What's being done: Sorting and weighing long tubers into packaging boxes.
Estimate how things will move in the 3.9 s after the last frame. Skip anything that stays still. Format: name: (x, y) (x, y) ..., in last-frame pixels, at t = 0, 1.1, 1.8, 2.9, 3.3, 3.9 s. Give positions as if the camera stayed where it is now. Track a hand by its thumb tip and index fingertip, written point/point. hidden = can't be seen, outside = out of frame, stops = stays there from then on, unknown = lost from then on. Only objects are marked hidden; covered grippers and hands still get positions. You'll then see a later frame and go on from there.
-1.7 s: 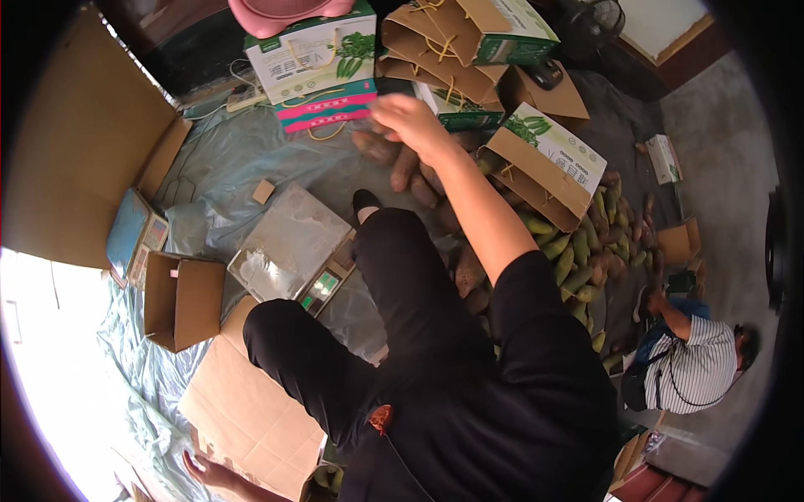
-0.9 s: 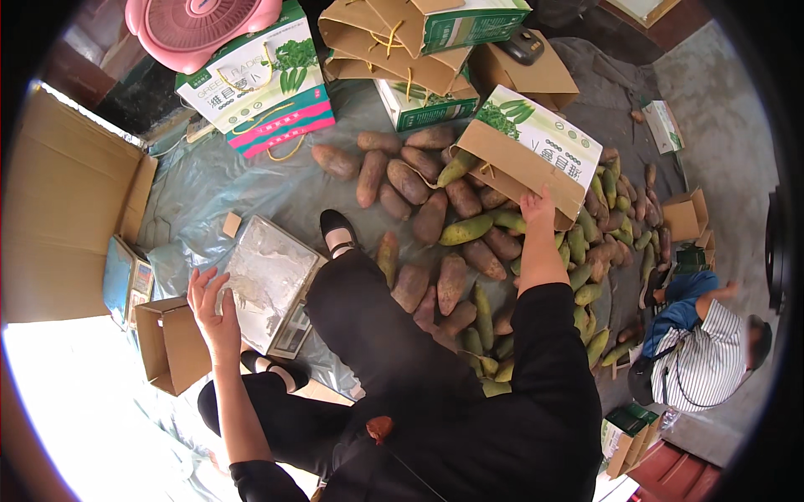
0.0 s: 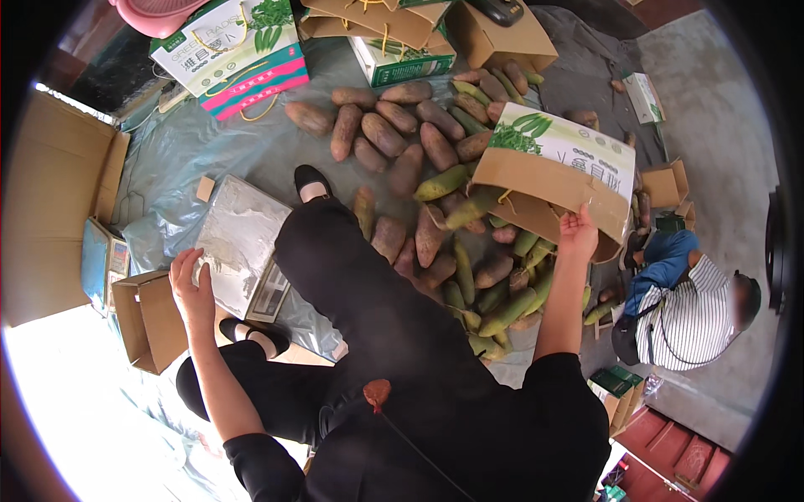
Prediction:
white and green cardboard box with yellow handles: (555, 179) (538, 162) (234, 175) (230, 231) (207, 236) (193, 264)
long green radish: (467, 211) (467, 211) (467, 211) (467, 211) (436, 214) (418, 195)
left hand: (204, 268)/(199, 252) (214, 275)/(209, 256) (181, 278)/(169, 258) (225, 284)/(214, 258) (237, 288)/(233, 277) (225, 312)/(225, 300)
right hand: (584, 204)/(582, 202) (586, 202)/(582, 196) (287, 176)/(292, 166) (464, 208)/(469, 196) (451, 232)/(458, 203) (435, 201)/(438, 168)

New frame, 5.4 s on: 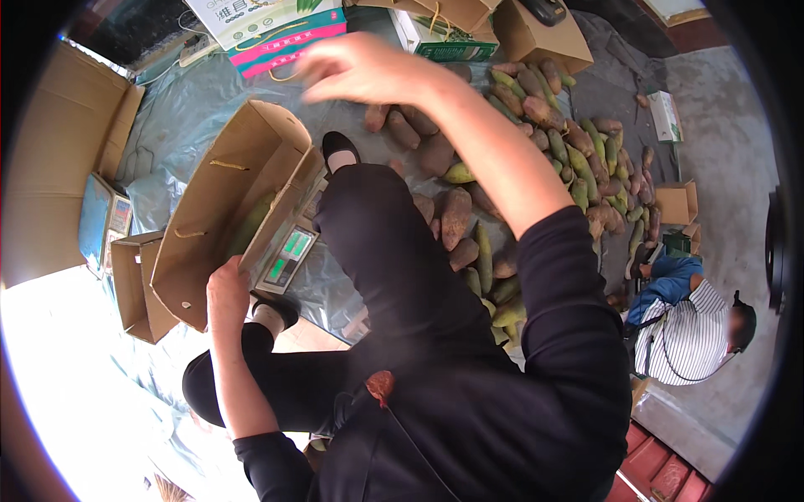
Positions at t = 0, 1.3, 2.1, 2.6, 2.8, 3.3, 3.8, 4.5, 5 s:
white and green cardboard box with yellow handles: (236, 211) (233, 214) (229, 228) (237, 209) (239, 211) (236, 206) (242, 204) (231, 210) (231, 215)
curved green radish: (461, 172) (468, 178) (207, 209) (272, 174) stops
slender green radish: (484, 257) (484, 257) (484, 257) (484, 257) (484, 257) (484, 257) (488, 248) (496, 215) (332, 110)
right hand: (314, 103)/(306, 81) (481, 183)/(477, 167) (244, 202)/(216, 182) (350, 142)/(337, 113) (469, 176)/(468, 159) (482, 244)/(490, 241) (476, 242)/(488, 240) (498, 215)/(511, 199) (373, 107)/(389, 58)

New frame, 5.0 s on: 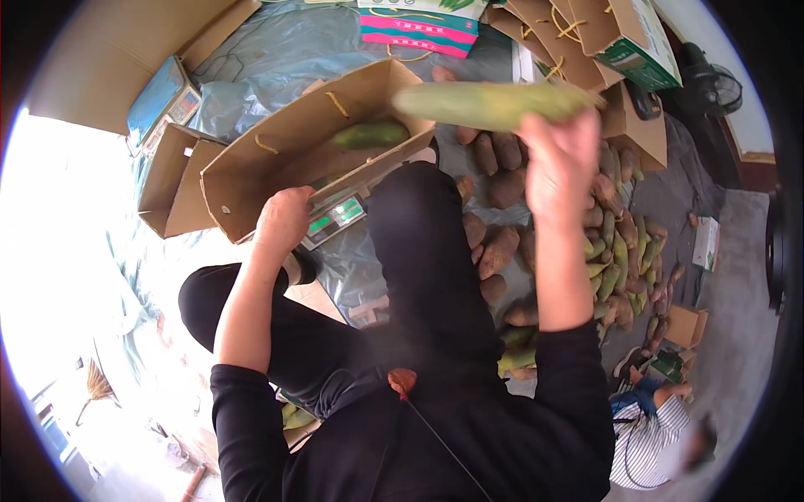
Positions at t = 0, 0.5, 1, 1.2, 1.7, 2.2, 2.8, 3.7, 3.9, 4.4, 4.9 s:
slender green radish: (496, 104) hidden hidden hidden hidden (327, 158) (327, 158) hidden hidden hidden hidden
long green radish: (523, 332) (523, 332) (523, 332) (528, 330) (519, 334) (538, 298) (571, 208) (323, 162) stops
long green radish: (549, 341) (549, 341) (549, 341) (549, 341) (549, 341) (549, 341) (549, 341) (549, 341) (549, 341) (519, 316) (514, 326)
left hand: (307, 208)/(313, 197) (301, 199)/(306, 187) (293, 199)/(296, 191) (290, 200)/(297, 192) (302, 203)/(306, 194) (307, 208)/(312, 197) (307, 210)/(314, 201) (297, 199)/(305, 188) (300, 198)/(304, 187) (300, 202)/(304, 191) (302, 204)/(308, 194)
right hand: (527, 120)/(550, 91) (491, 147)/(490, 135) (497, 317)/(502, 316) (484, 335)/(493, 330) (486, 339)/(486, 338) (499, 336)/(504, 331) (615, 239)/(622, 227) (535, 229)/(541, 220) (533, 297)/(539, 291) (519, 336)/(525, 324) (514, 349)/(527, 331)

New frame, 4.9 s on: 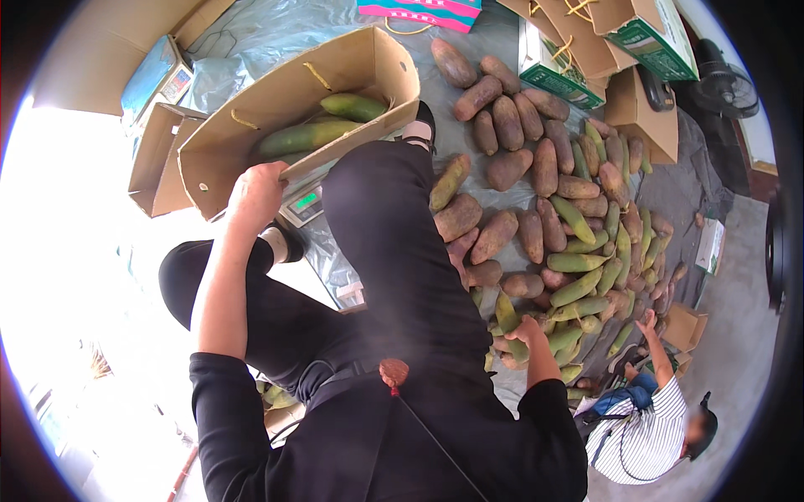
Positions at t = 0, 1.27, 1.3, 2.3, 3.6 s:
long green radish: (507, 316) (325, 105) stops
thick green radish: (478, 305) (478, 305) (478, 305) (464, 314) (380, 10)
left hand: (281, 182)/(288, 172) (278, 176)/(286, 164) (278, 177)/(286, 165) (271, 182)/(276, 173) (260, 209)/(265, 201)
right hand: (508, 339)/(522, 321) (486, 137)/(494, 113) (503, 158)/(511, 138) (461, 298)/(477, 288) (516, 35)/outside

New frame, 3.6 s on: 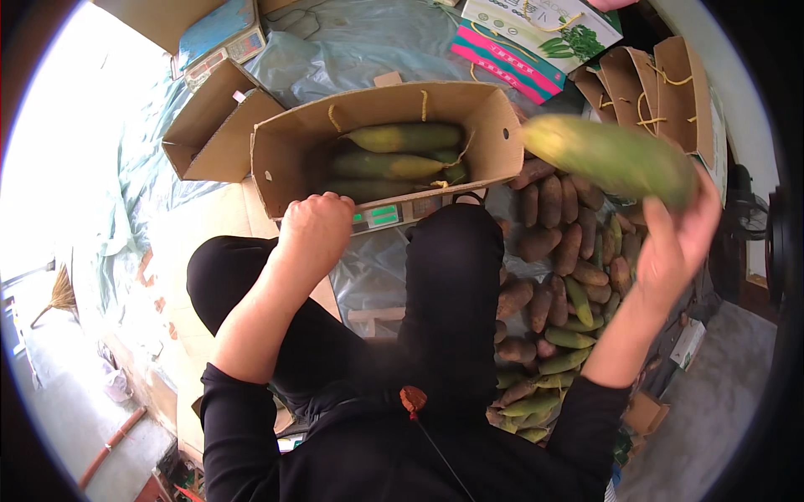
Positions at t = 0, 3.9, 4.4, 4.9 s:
thick green radish: (609, 157) (367, 184) stops
small stubby green radish: hidden (645, 261) (442, 138) (321, 181)
right hand: (648, 196)/(678, 155) (720, 287)/(708, 272) (510, 73)/(483, 75) (368, 126)/(370, 122)

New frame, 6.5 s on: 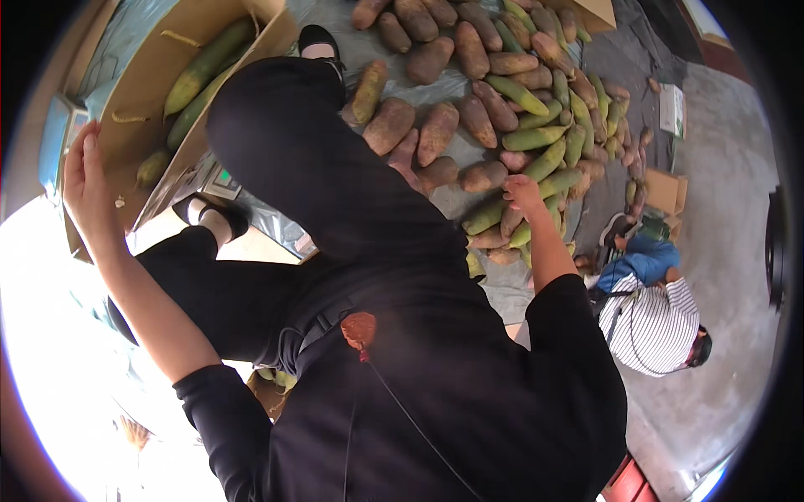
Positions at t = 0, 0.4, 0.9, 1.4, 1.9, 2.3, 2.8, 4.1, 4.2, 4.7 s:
white and green cardboard box with yellow handles: (170, 107) (170, 107) (170, 107) (170, 107) (170, 107) (170, 107) (170, 107) (191, 92) (190, 84) (171, 88)
tapered green radish: (515, 216) (515, 216) (532, 219) (529, 217) (479, 96) outside (194, 108) stops
left hand: (87, 137)/(94, 121) (75, 156)/(79, 142) (95, 143)/(95, 133) (110, 120)/(107, 114) (94, 138)/(92, 129) (80, 146)/(77, 138) (74, 152)/(71, 143) (108, 132)/(105, 115) (112, 131)/(107, 111) (227, 164)/(245, 114)
right hand: (507, 184)/(505, 180) (482, 206)/(479, 207) (508, 229)/(513, 235) (522, 205)/(512, 211) (476, 136)/(473, 133) (336, 1)/outside (194, 29)/(195, 8) outside outside outside

